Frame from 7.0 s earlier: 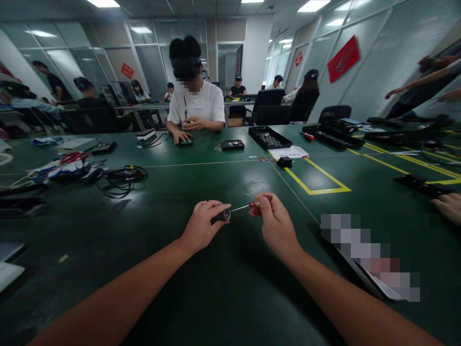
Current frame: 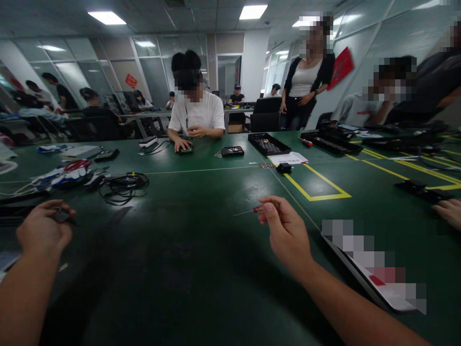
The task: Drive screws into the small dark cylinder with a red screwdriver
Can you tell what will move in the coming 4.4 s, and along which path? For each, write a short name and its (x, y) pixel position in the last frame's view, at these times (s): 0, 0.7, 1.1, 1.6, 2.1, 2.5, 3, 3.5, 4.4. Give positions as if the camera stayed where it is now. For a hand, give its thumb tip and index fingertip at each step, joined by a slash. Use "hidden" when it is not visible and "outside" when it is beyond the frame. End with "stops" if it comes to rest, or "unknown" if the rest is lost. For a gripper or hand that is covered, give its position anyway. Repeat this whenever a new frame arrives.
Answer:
small dark cylinder: (61, 217) (219, 215) (227, 220) (226, 217) stops
red screwdriver: (254, 210) (264, 213) (258, 211) (250, 211) stops
left hand: (61, 208)/(57, 205) (223, 210)/(227, 205) (238, 225)/(236, 216) (237, 222)/(235, 211) stops
right hand: (265, 203)/(258, 201) (267, 204)/(264, 203) (270, 204)/(265, 201) (255, 209)/(253, 206) (255, 212)/(250, 207) (258, 208)/(251, 204) (254, 211)/(250, 205) (255, 211)/(251, 205) (258, 209)/(252, 200)

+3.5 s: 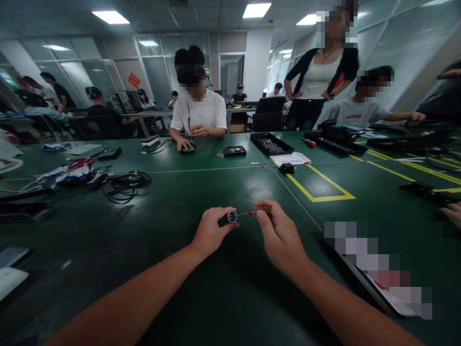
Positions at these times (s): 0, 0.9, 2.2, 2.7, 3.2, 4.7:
right hand: (257, 211)/(253, 206) (260, 209)/(254, 200) (266, 202)/(259, 206) (264, 202)/(257, 205) (267, 199)/(261, 205) (262, 201)/(258, 204)

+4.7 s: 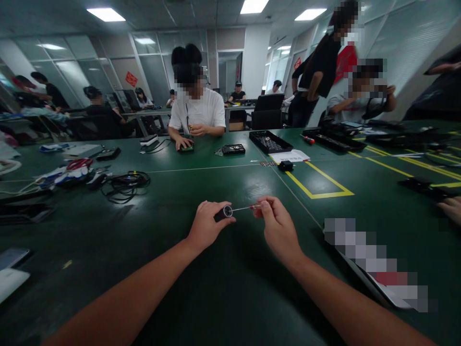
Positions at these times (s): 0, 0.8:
red screwdriver: (251, 207) (264, 198)
right hand: (261, 199)/(258, 201) (274, 190)/(271, 196)

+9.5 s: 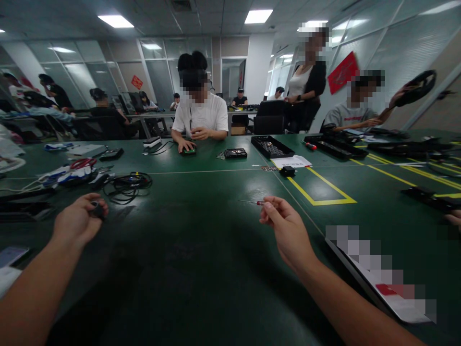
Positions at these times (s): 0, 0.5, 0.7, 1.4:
small dark cylinder: (97, 210) (211, 205) (230, 216) (231, 220)
red screwdriver: (259, 203) (265, 223) (265, 225) (257, 211)
left hand: (100, 208)/(97, 197) (220, 215)/(216, 196) (242, 225)/(238, 210) (238, 228)/(239, 212)

